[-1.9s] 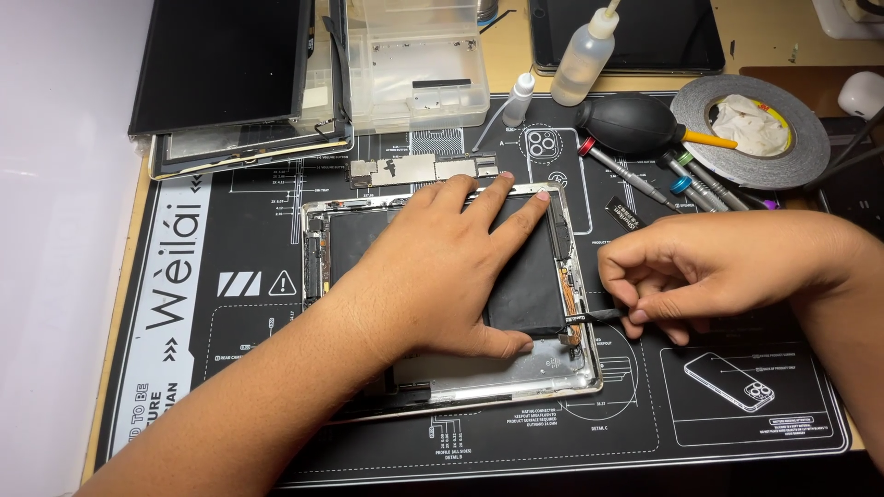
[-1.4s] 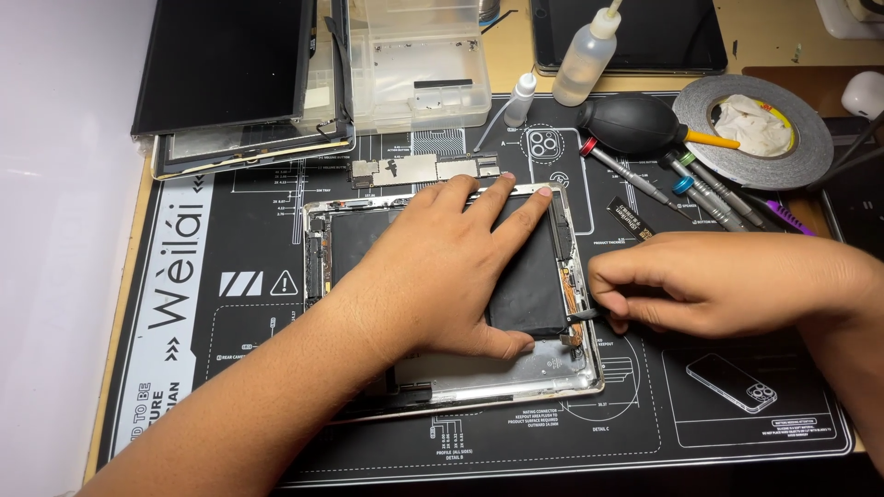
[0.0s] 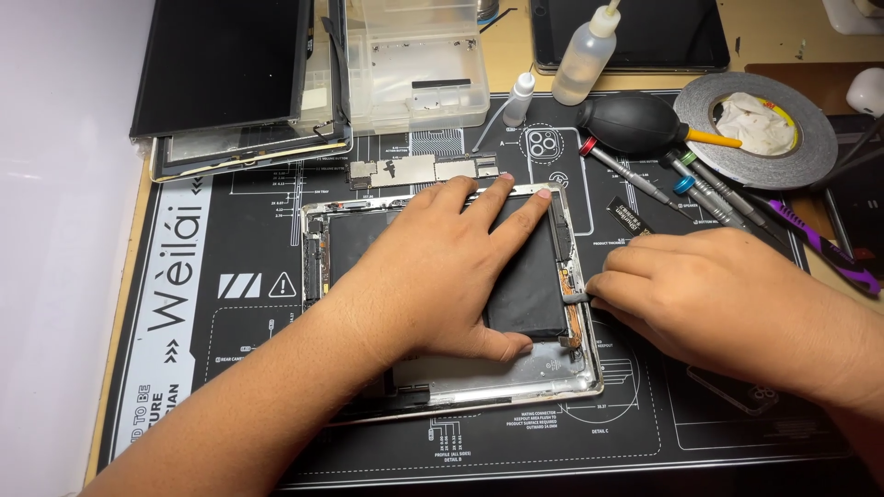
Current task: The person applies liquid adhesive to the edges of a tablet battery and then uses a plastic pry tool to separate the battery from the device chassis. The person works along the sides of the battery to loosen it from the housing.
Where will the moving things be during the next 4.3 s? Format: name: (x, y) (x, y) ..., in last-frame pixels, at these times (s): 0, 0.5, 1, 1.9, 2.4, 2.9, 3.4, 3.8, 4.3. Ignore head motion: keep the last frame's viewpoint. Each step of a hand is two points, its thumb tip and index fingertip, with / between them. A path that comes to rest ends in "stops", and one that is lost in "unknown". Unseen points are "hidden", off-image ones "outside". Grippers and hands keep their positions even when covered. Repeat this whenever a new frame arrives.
left hand: (527, 354)/(544, 193) (525, 355)/(545, 196) (524, 354)/(546, 194) (512, 356)/(542, 195) (513, 356)/(543, 195) (511, 357)/(543, 199) (513, 381)/(541, 199) stops
right hand: (621, 301)/(621, 299) (602, 300)/(599, 294) (613, 304)/(638, 299) (622, 300)/(625, 292) (633, 300)/(627, 298) (621, 298)/(605, 290) (604, 296)/(635, 304) (619, 297)/(617, 297) (626, 308)/(619, 308)

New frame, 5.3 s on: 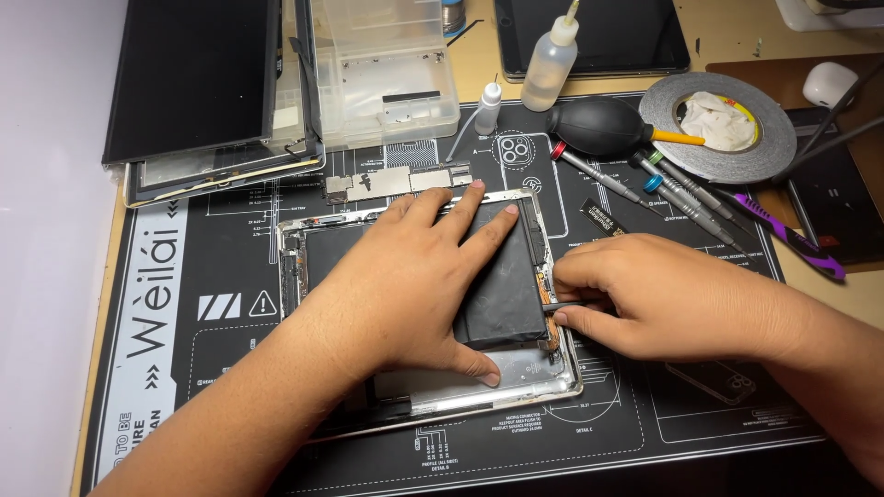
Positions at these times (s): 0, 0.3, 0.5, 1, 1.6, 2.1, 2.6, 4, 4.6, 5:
black plastic pry tool: (566, 305) (565, 301) (566, 300) (567, 302) (567, 302) (567, 297) (558, 310) (549, 317) stops
left hand: (492, 388)/(513, 207) (497, 382)/(510, 209) (495, 380)/(510, 208) (497, 365)/(512, 208) (498, 365)/(513, 210) (498, 364)/(514, 205) (497, 366)/(514, 200) (365, 225)/(422, 196) (360, 257)/(418, 201) (363, 264)/(416, 201)
right hand: (560, 320)/(597, 319) (559, 317)/(594, 316) (553, 318)/(592, 313) (553, 318)/(589, 311) (560, 319)/(583, 310) (557, 317)/(582, 310) (562, 321)/(591, 317) (563, 323)/(567, 325) (568, 336)/(578, 325) (578, 335)/(596, 321)

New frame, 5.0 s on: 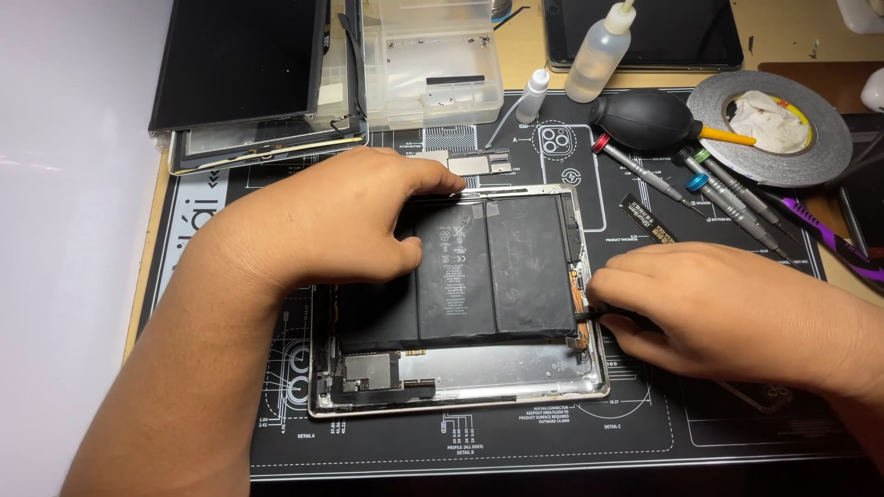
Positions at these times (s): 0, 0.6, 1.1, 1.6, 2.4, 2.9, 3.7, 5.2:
black plastic pry tool: (588, 312) (588, 312) (585, 313) (585, 314) hidden hidden (586, 312) (584, 293)
left hand: (405, 244)/(459, 185) (442, 443)/(527, 208) (448, 443)/(514, 200) (450, 443)/(515, 199) (451, 441)/(512, 200) (450, 441)/(505, 198) (461, 440)/(500, 194) (501, 357)/(541, 159)
right hand: (612, 331)/(633, 318) (609, 319)/(637, 317) (602, 322)/(627, 322) (588, 325)/(607, 320) (595, 329)/(612, 326) (591, 334)/(614, 327) (604, 321)/(628, 322) (596, 301)/(631, 303)

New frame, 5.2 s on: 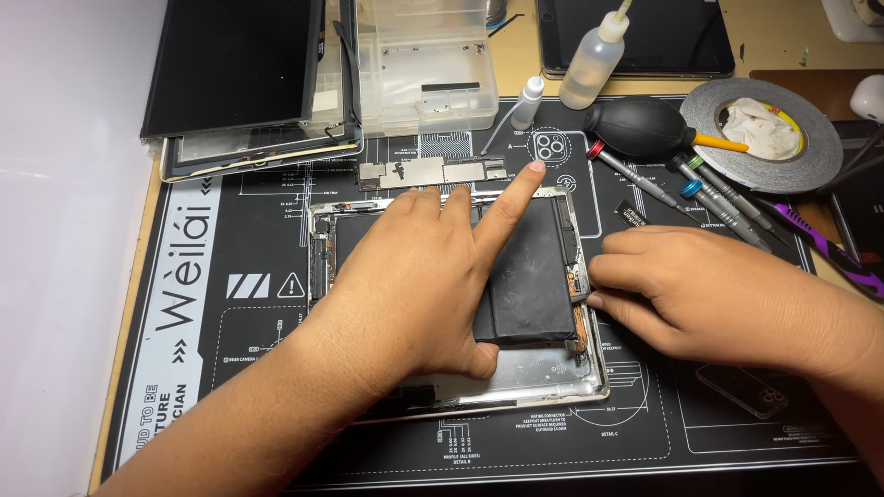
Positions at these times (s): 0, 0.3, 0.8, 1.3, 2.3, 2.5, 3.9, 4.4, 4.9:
black plastic pry tool: (580, 298) (578, 279) (576, 251) (577, 243) (576, 237) stops
left hand: (497, 364)/(536, 165) (499, 363)/(534, 167) (498, 363)/(534, 166) (499, 360)/(534, 164) (499, 361)/(534, 161) (499, 359)/(535, 161) (414, 221)/(432, 227) (455, 298)/(438, 221) (439, 379)/(446, 196)
right hand: (591, 306)/(626, 309) (596, 286)/(626, 286) (592, 254)/(629, 256) (598, 243)/(639, 243) (591, 236)/(633, 238) (587, 235)/(631, 236) (593, 239)/(584, 233) (601, 244)/(576, 228) (596, 230)/(612, 233)

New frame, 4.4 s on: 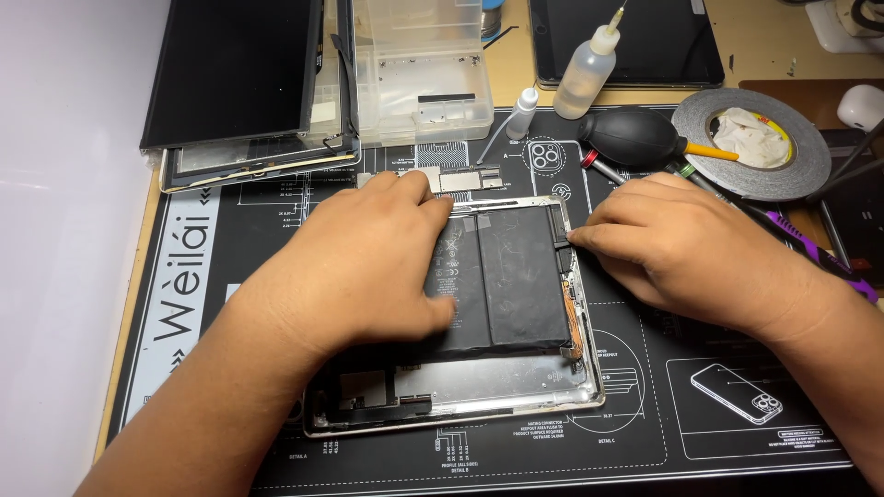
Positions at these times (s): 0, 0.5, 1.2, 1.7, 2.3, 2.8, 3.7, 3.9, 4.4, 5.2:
left hand: (452, 306)/(435, 230) (436, 387)/(442, 205) (437, 386)/(445, 201) (437, 387)/(442, 212) (438, 387)/(444, 202) (439, 389)/(445, 208) (438, 390)/(444, 205) stops
right hand: (595, 252)/(570, 237) (590, 238)/(606, 241) (581, 242)/(606, 248) (580, 244)/(600, 248) (583, 242)/(597, 249) (587, 239)/(596, 250) (588, 239)/(588, 245) (583, 239)/(588, 245) (582, 241)/(591, 250) (575, 242)/(578, 246)

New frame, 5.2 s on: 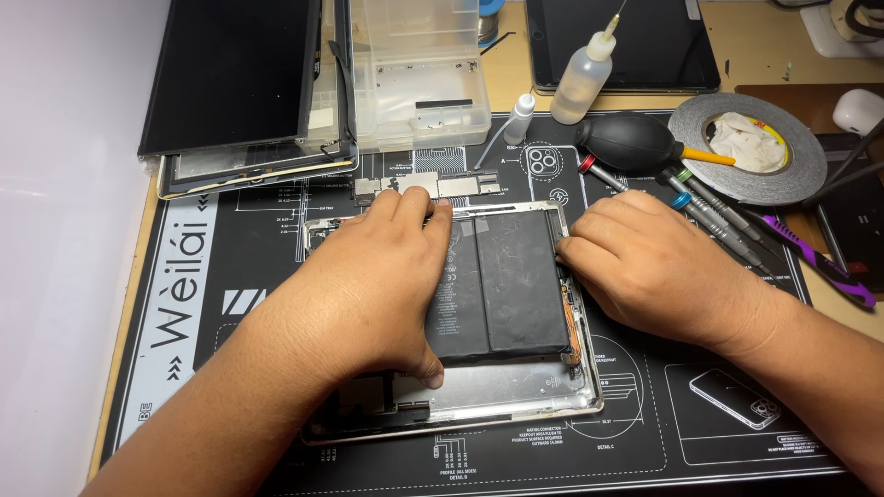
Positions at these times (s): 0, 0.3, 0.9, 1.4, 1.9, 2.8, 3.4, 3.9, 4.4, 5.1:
black plastic pry tool: hidden hidden hidden hidden hidden hidden hidden (561, 269) (568, 274) (581, 347)
left hand: (437, 395)/(444, 206) (436, 395)/(443, 207) (437, 395)/(444, 204) (437, 394)/(444, 202) (437, 395)/(444, 201) (434, 387)/(446, 200) (508, 380)/(488, 204) (507, 374)/(513, 202) stops
right hand: (571, 247)/(573, 252) (573, 247)/(573, 251) (571, 247)/(570, 250) (570, 248)/(571, 251) (573, 247)/(569, 250) (572, 248)/(569, 248) (571, 250)/(567, 250) (571, 259)/(565, 254) (590, 265)/(585, 269) (580, 359)/(615, 350)

